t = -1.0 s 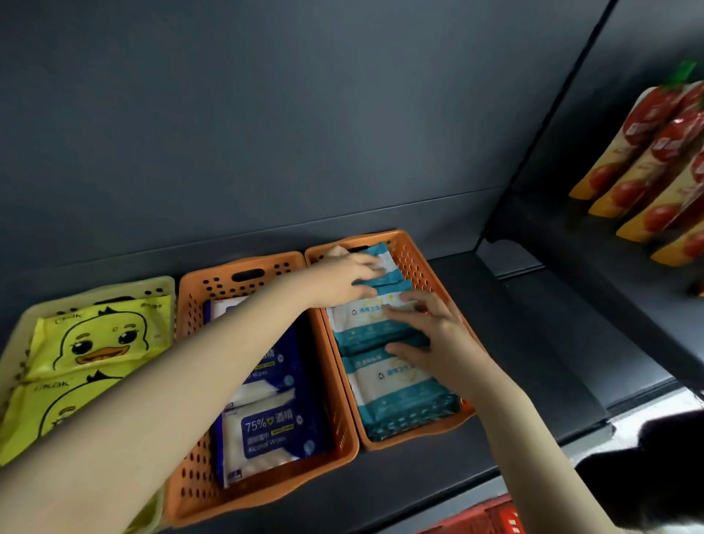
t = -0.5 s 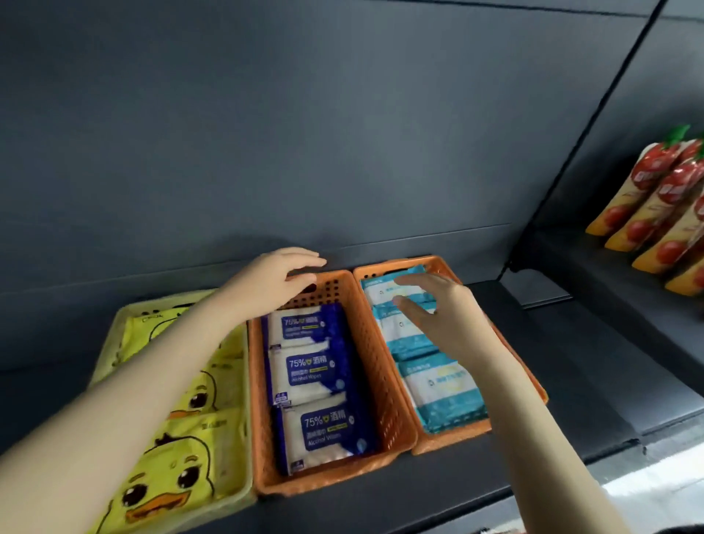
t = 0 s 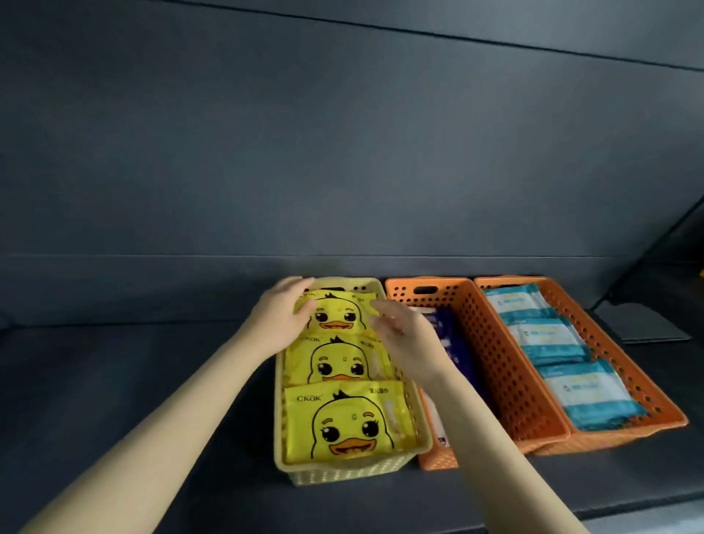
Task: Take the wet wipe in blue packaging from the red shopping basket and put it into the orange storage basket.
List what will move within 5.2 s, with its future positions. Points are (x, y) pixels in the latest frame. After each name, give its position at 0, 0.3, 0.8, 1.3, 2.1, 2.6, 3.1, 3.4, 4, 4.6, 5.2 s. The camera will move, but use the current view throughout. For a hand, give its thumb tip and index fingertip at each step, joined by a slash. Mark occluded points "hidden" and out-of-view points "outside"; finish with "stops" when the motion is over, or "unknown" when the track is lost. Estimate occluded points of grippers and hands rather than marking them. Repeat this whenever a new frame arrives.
left hand: (313, 300)/(313, 274) (310, 312)/(310, 288) (312, 329)/(320, 294) (314, 324)/(322, 292) (313, 365)/(325, 321) (311, 366)/(322, 322) (301, 365)/(326, 315) (308, 368)/(325, 332) (319, 450)/(331, 395) (322, 450)/(333, 388) (326, 440)/(337, 387)
right hand: (370, 317)/(368, 299) (337, 318)/(343, 297) (346, 322)/(343, 293) (349, 327)/(350, 290) (356, 368)/(347, 325) (361, 363)/(350, 332) (359, 362)/(352, 330) (355, 365)/(349, 330) (368, 430)/(352, 376) (369, 433)/(358, 376) (375, 441)/(362, 383)

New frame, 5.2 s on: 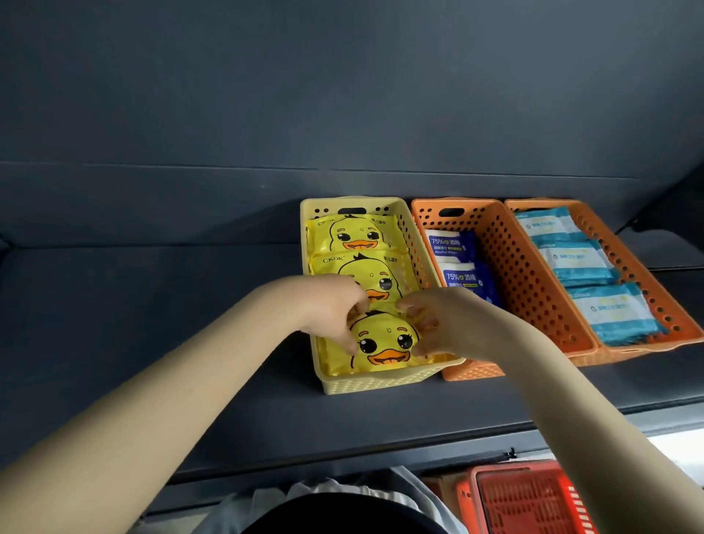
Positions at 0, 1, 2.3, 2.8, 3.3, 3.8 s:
dark blue alcohol wipes pack: (465, 279) (465, 279) (453, 287) (460, 283) stops
left hand: (363, 354)/(368, 307) (438, 237)/(404, 219) (433, 237)/(402, 220) (435, 237)/(403, 218) (426, 238)/(404, 217) (427, 238)/(403, 218)
right hand: (410, 355)/(394, 303) (444, 251)/(464, 244) (438, 288)/(470, 261) (475, 267)/(499, 245) (472, 334)/(493, 321) (467, 325)/(490, 311)

